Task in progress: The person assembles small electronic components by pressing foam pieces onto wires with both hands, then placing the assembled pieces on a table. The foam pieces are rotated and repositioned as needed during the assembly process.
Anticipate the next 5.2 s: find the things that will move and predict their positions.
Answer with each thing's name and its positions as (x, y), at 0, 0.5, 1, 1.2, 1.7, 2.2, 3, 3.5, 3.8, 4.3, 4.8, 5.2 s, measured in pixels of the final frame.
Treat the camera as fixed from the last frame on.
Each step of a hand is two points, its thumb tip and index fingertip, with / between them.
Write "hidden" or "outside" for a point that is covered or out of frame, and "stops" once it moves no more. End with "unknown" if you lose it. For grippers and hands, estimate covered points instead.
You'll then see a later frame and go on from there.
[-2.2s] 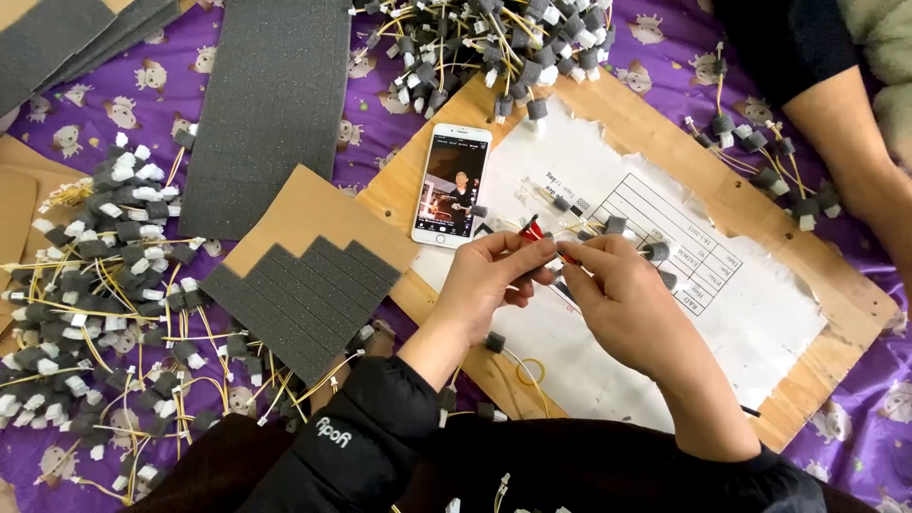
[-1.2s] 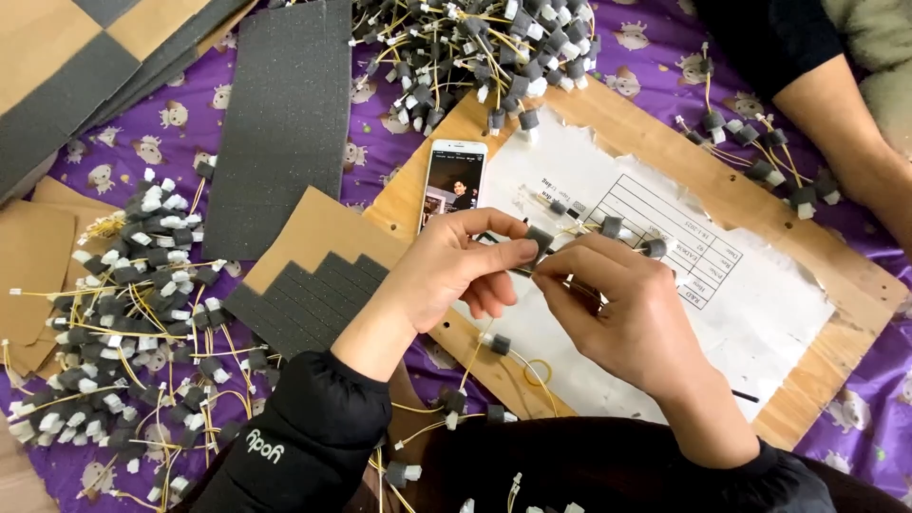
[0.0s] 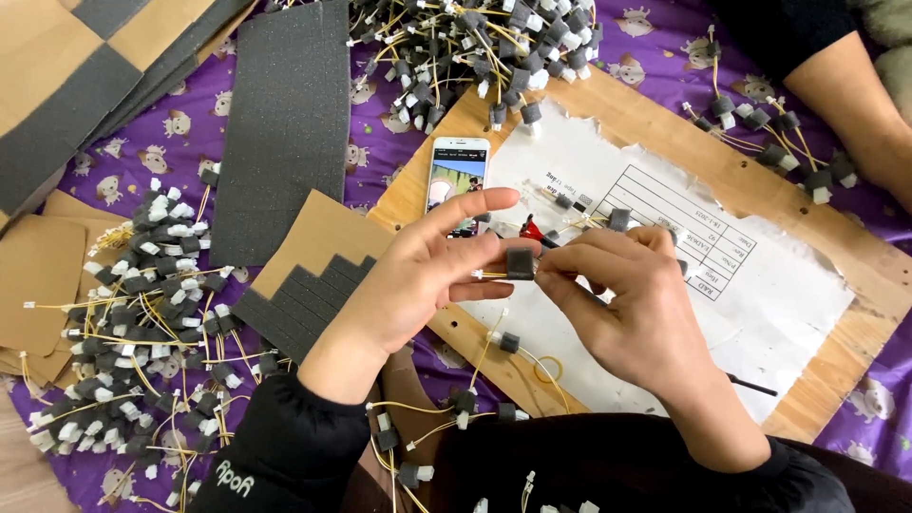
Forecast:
yellow wire with white connectors: (553, 276) (563, 296) (542, 283) (544, 285) (625, 214) hidden hidden hidden hidden hidden hidden hidden
yellow wire with white connectors: hidden hidden hidden hidden (474, 360) (539, 251) (564, 276) (570, 261) stops
small gray foam piece: (519, 264) (527, 293) (509, 279) (512, 287) (601, 210) hidden hidden hidden hidden hidden hidden hidden
small gray foam piece: hidden hidden hidden hidden hidden hidden hidden (258, 303) (312, 234) (541, 250) stops
left hand: (490, 245)/(514, 195) (531, 310)/(555, 248) (516, 309)/(507, 209) (515, 299)/(530, 238) (502, 299)/(505, 301) (493, 203)/(476, 198) (270, 317)/(264, 280) (266, 309)/(239, 309) (324, 256)/(304, 251) (537, 258)/(527, 262) (539, 256)/(530, 264) (537, 250)/(518, 281)
right hand: (541, 281)/(537, 278) (554, 285)/(551, 305) (540, 275)/(534, 271) (543, 287)/(530, 285) (621, 214)/(633, 181) (547, 258)/(536, 236) (562, 285)/(554, 263) (555, 271)/(565, 268) (556, 268)/(553, 249) (563, 263)/(553, 247) (562, 264)/(555, 247) (571, 256)/(571, 254)

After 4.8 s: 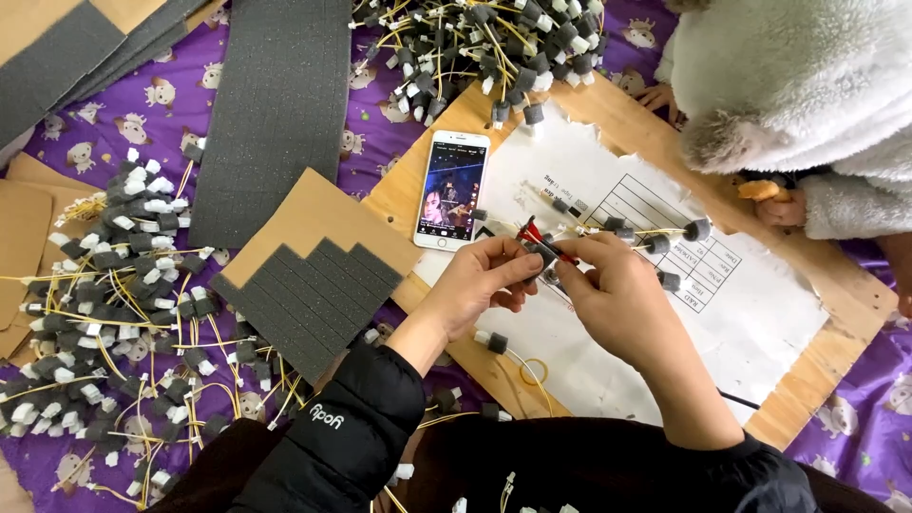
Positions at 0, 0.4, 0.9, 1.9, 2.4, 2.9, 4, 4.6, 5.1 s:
yellow wire with white connectors: (573, 266) (570, 262) (569, 276) (549, 297) (605, 236) hidden hidden hidden hidden
yellow wire with white connectors: (527, 369) (527, 369) (527, 369) (527, 369) (527, 369) (518, 306) (556, 256) stops
small gray foam piece: (543, 256) (546, 256) (521, 275) (523, 292) (577, 231) hidden hidden hidden hidden
small gray foam piece: hidden hidden hidden hidden hidden hidden hidden (323, 274) (523, 264)
left hand: (541, 260)/(530, 268) (539, 255)/(516, 284) (515, 266)/(533, 249) (523, 328)/(535, 226) (520, 291)/(547, 284) (533, 296)/(534, 302) (352, 277)/(348, 230) (344, 280)/(312, 277) (518, 284)/(509, 276)
right hand: (563, 269)/(555, 253) (574, 262)/(574, 259) (548, 268)/(548, 270) (550, 291)/(542, 306) (600, 245)/(597, 241) (535, 274)/(518, 256) (551, 263)/(547, 256) (553, 267)/(550, 253) (556, 271)/(552, 248)

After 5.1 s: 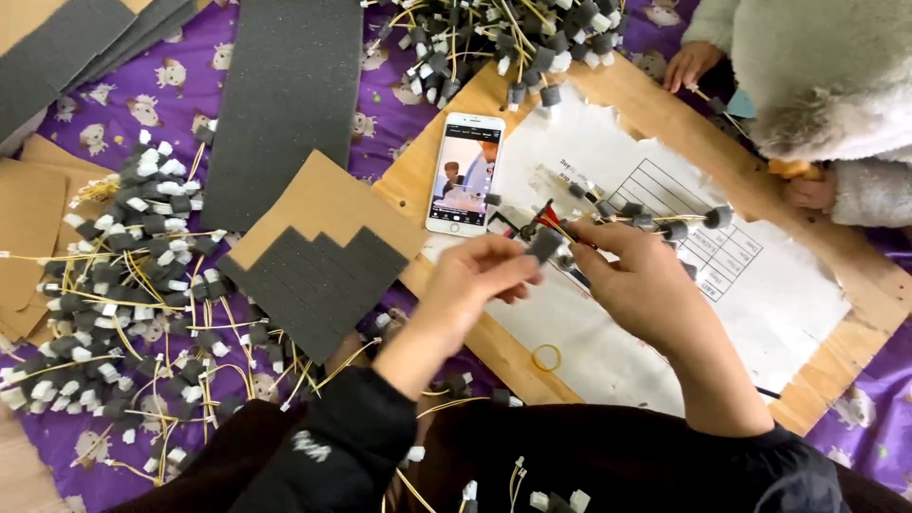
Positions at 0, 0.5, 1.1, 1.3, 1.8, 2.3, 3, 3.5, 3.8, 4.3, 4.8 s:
yellow wire with white connectors: (581, 239) (587, 242) (599, 234) (576, 250) (581, 255) (573, 267) (607, 225) hidden hidden hidden hidden
yellow wire with white connectors: (426, 393) (426, 393) (426, 393) (426, 393) (426, 393) (426, 393) (426, 393) (507, 302) (568, 236) (579, 245) (577, 243)
small gray foam piece: (544, 245) (557, 241) (570, 231) (545, 231) (543, 250) (540, 258) (583, 225) hidden hidden hidden hidden
left hand: (540, 266)/(529, 258) (547, 256)/(542, 255) (550, 260)/(544, 288) (480, 202)/(558, 247) (539, 271)/(548, 207) (512, 236)/(536, 187) (458, 292)/(449, 258) (482, 301)/(484, 307) (570, 200)/(568, 207) (331, 254)/(335, 231) (313, 271)/(298, 234)
right hand: (580, 253)/(575, 229) (583, 249)/(576, 227) (602, 234)/(602, 229) (579, 262)/(577, 252) (574, 261)/(575, 264) (566, 274)/(567, 277) (608, 240)/(598, 239) (519, 279)/(492, 244) (563, 238)/(563, 201) (563, 253)/(563, 205) (565, 256)/(567, 199)

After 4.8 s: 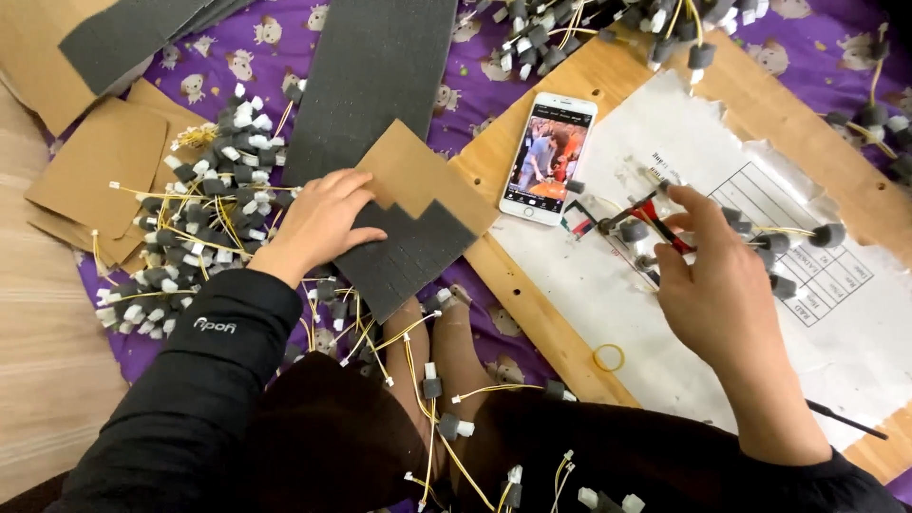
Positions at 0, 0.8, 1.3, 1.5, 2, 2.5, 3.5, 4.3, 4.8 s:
yellow wire with white connectors: (675, 244) (696, 246) (694, 248) (697, 248) (718, 249) (726, 255) (695, 273) (696, 278) (771, 224)
small gray foam piece: hidden (467, 193) (643, 241) (646, 236) (668, 240) (655, 246) (634, 263) (639, 271) (721, 208)
left hand: (381, 236)/(371, 197) (460, 209)/(448, 193) (636, 249)/(630, 243) (638, 242)/(631, 238) (638, 249)/(633, 278) (645, 235)/(658, 226) (632, 243)/(646, 197) (651, 313)/(683, 198) (489, 275)/(478, 283)
right hand: (664, 256)/(676, 194) (666, 254)/(676, 211) (677, 253)/(662, 237) (680, 254)/(663, 238) (704, 238)/(706, 235) (691, 259)/(691, 247) (667, 266)/(667, 268) (663, 279)/(658, 282) (750, 227)/(745, 217)

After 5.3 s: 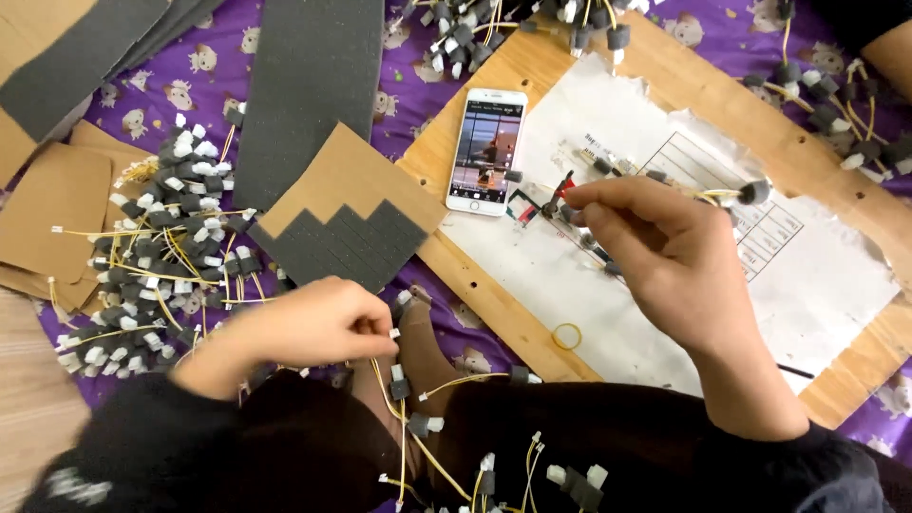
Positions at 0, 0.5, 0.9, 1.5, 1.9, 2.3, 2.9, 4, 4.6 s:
yellow wire with white connectors: (382, 382) (579, 212) (602, 200) (594, 209) (601, 216) (595, 212) (595, 210) (615, 221) (612, 215)
small gray foam piece: hidden hidden hidden hidden hidden hidden (246, 274) (583, 210) (582, 207)
brown backing sheet with pre-cut foam: (346, 218) (346, 218) (346, 218) (346, 218) (346, 218) (346, 218) (320, 235) (330, 225) (330, 225)
left hand: (387, 352)/(372, 357) (553, 172)/(541, 184) (557, 154)/(554, 170) (453, 197)/(448, 194) (284, 274)/(273, 228) (274, 260)/(265, 229) (258, 281)/(217, 291) (578, 220)/(564, 224) (560, 223)/(554, 273)
right hand: (590, 218)/(569, 196) (588, 211)/(580, 182) (617, 187)/(606, 179) (578, 221)/(581, 187) (588, 230)/(590, 208) (586, 229)/(585, 202) (583, 226)/(588, 198) (607, 231)/(602, 213) (617, 206)/(618, 213)

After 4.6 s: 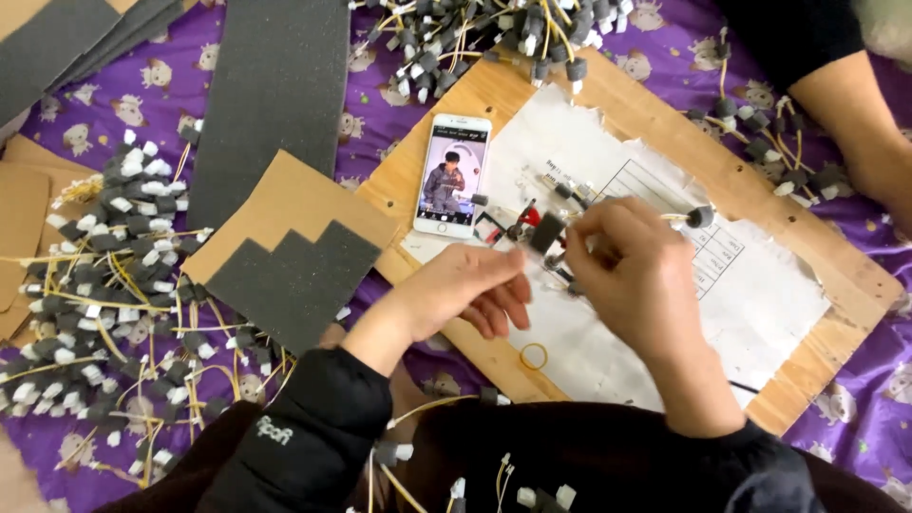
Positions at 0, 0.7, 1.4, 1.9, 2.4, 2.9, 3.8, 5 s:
yellow wire with white connectors: (574, 239) (544, 258) (548, 286) (623, 207) hidden hidden hidden hidden
yellow wire with white connectors: hidden hidden hidden (559, 490) (501, 313) (550, 296) (553, 232) (567, 244)
small gray foam piece: (546, 232) (509, 248) (521, 283) (598, 191) hidden hidden hidden hidden
left hand: (525, 248)/(521, 295) (512, 264)/(511, 193) (521, 324)/(545, 232) (577, 468)/(561, 431) (503, 328)/(507, 272) (574, 358)/(596, 352) (521, 204)/(519, 191) (346, 254)/(314, 245)
right hand: (578, 231)/(580, 238) (540, 262)/(526, 258) (551, 281)/(546, 295) (629, 206)/(620, 201) (587, 238)/(591, 303) (552, 245)/(525, 229) (557, 238)/(546, 216) (562, 262)/(558, 233)

